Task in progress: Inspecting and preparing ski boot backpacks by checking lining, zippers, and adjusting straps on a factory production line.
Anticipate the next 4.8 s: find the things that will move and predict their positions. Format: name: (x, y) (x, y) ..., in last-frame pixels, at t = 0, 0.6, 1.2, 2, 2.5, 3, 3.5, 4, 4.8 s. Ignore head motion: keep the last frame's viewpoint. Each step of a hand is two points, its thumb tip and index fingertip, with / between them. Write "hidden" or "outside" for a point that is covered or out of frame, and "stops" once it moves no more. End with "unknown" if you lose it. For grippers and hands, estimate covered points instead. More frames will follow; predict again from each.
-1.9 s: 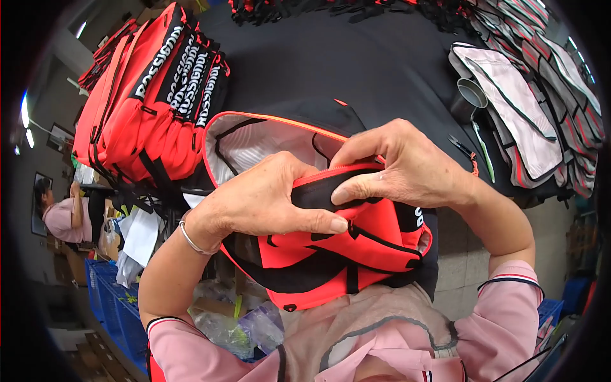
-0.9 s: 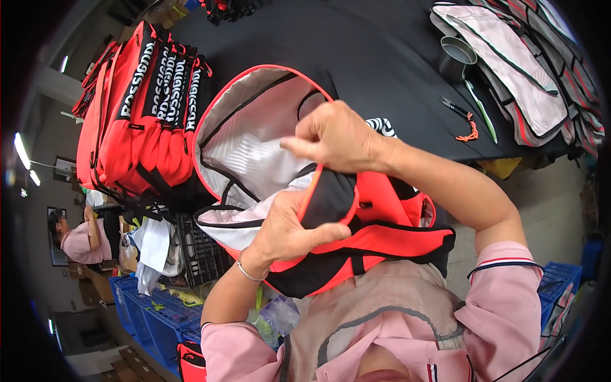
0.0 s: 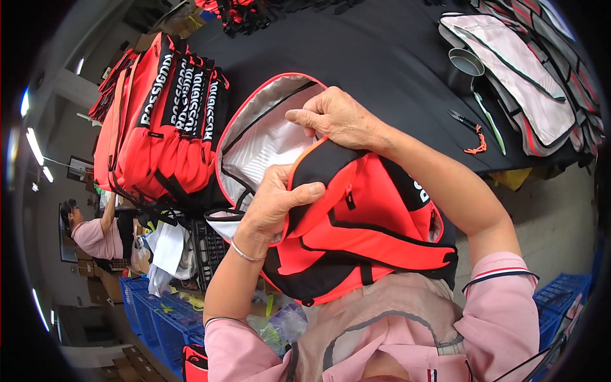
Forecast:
neon red and black backpack: (334, 201) (331, 197) (306, 200) (281, 220) (299, 235) (307, 233) (308, 228) (297, 228) (298, 238)
left hand: (324, 188)/(329, 165) (320, 170)/(326, 155) (228, 229)/(221, 173) (234, 201)/(221, 191) (258, 243)/(274, 249) (292, 283)/(301, 233) (302, 269)/(300, 244) (257, 234)/(269, 225) (274, 256)/(275, 227)
right hand: (287, 113)/(311, 133) (291, 99)/(312, 120) (328, 67)/(344, 93) (259, 218)/(232, 189) (279, 238)/(286, 229) (276, 237)/(292, 233) (240, 213)/(265, 199) (235, 191)/(266, 182) (238, 178)/(265, 171)

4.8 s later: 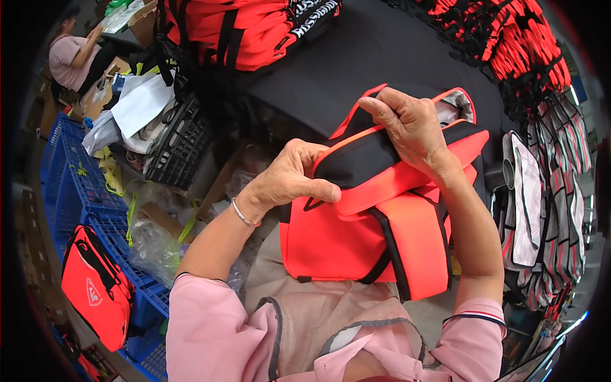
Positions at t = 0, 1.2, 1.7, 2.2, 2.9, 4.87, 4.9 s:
neon red and black backpack: (377, 201) (393, 181) (363, 172) (376, 176) (373, 176) (372, 189) (372, 189)
left hand: (341, 203)/(350, 173) (353, 183)/(356, 154) (293, 66)/(284, 57) (322, 81)/(309, 71) (375, 46)/(363, 32) (414, 155)/(416, 146) (414, 155)/(415, 147)
right hand: (363, 101)/(378, 117) (363, 91)/(376, 95) (433, 131)/(441, 121) (448, 161)/(462, 145) (450, 60)/(452, 62) (425, 148)/(440, 139) (425, 149)/(440, 139)

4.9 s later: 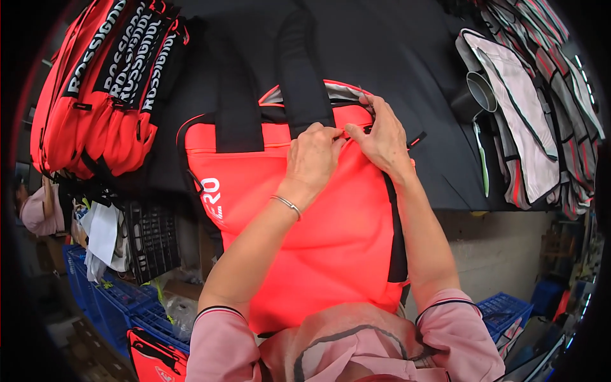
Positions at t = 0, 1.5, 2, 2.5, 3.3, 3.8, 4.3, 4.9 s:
thread snips with orange cord: hidden hidden hidden hidden (339, 133) (333, 140) (328, 129) (322, 116)
left hand: (339, 141)/(337, 130) (319, 148)/(315, 146) (331, 156)/(327, 142) (325, 149)/(323, 148) (320, 147)/(317, 146) (320, 145)/(317, 144) (387, 245)/(376, 241) (301, 178)/(293, 171)
right hand: (349, 125)/(366, 100) (370, 111)/(363, 99) (369, 114)/(365, 101) (368, 116)/(365, 102) (351, 136)/(353, 123) (345, 143)/(348, 131) (335, 105)/(345, 84) (323, 127)/(333, 113)

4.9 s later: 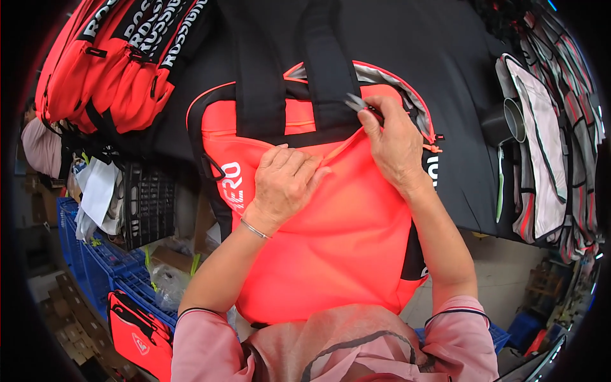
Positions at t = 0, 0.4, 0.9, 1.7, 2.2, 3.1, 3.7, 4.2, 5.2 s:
neon red and black backpack: (320, 201) (318, 202) (320, 201) (320, 202) (321, 201) (316, 199) (313, 200) (307, 204) (314, 216)
thread snips with orange cord: (363, 107) (358, 108) (361, 111) (352, 105) (349, 111) (331, 126) (343, 110) (319, 159) (292, 201)
left hand: (322, 167)/(315, 158) (321, 130)/(313, 127) (317, 134)/(310, 115) (304, 135)/(299, 127) (317, 131)/(312, 128) (311, 127)/(306, 126) (350, 196)/(341, 193) (235, 148)/(231, 156) (226, 143)/(211, 126)
right hand: (357, 118)/(369, 106) (353, 114)/(365, 108) (360, 115)/(365, 113) (348, 111)/(362, 102) (346, 117)/(359, 109) (331, 131)/(341, 119) (336, 117)/(350, 113) (312, 167)/(312, 151) (305, 198)/(290, 175)

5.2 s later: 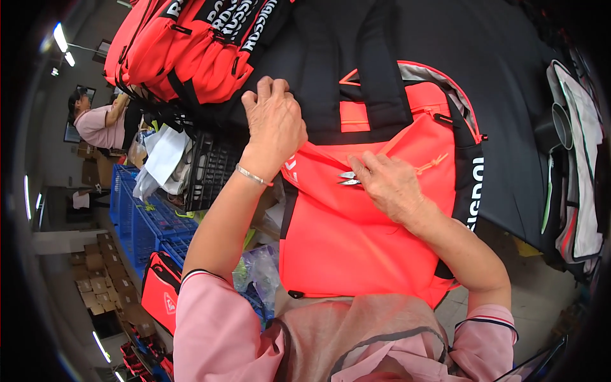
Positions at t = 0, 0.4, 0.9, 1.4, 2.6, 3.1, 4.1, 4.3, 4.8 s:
neon red and black backpack: (372, 196) (373, 192) (367, 195) (367, 202) (349, 205) (351, 205) (346, 203) (346, 201) (354, 203)
thread snips with orange cord: (354, 179) (352, 181) (314, 192) (334, 201) (322, 152) (310, 162) (308, 147) (312, 141) (308, 147)
left hand: (299, 121)/(287, 105) (324, 127)/(296, 127) (317, 124)/(279, 138) (309, 126)/(310, 153) (308, 122)/(309, 147) (308, 122)/(306, 147) (292, 121)/(306, 145) (291, 119)/(307, 145) (293, 118)/(311, 139)
right hand: (366, 178)/(355, 155) (363, 178)/(352, 154) (332, 187)/(307, 162) (337, 201)/(321, 178) (328, 159)/(327, 142) (318, 167)/(316, 155) (312, 148)/(316, 137) stops

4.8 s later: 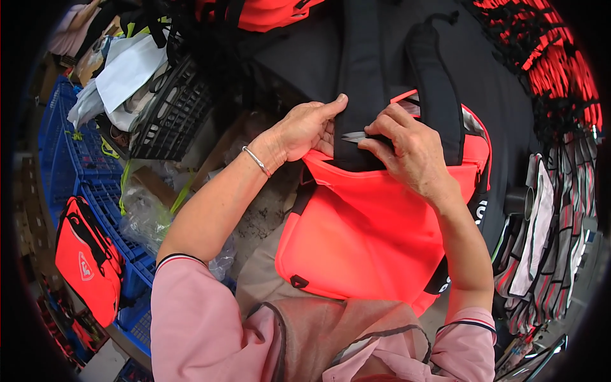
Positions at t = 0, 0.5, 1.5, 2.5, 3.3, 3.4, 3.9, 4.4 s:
neon red and black backpack: (377, 210) (384, 204) (433, 226) (432, 232) (415, 221) (414, 222) (414, 220) (429, 235)
thread snips with orange cord: (362, 138) (397, 90) (501, 160) (484, 205) (457, 242) (455, 242) (465, 250) (459, 263)
left hand: (344, 94)/(346, 124) (353, 98)/(360, 115) (513, 40)/(480, 25) (451, 223)/(471, 222) (429, 217)/(441, 219) (427, 219)/(440, 221) (422, 227)/(438, 229) (430, 228)/(450, 239)
right hand: (367, 141)/(377, 134) (395, 96)/(404, 92) (491, 147)/(495, 134) (484, 209)/(469, 199) (459, 246)/(461, 244) (455, 245)/(456, 244) (460, 242)/(458, 241) (449, 268)/(443, 262)

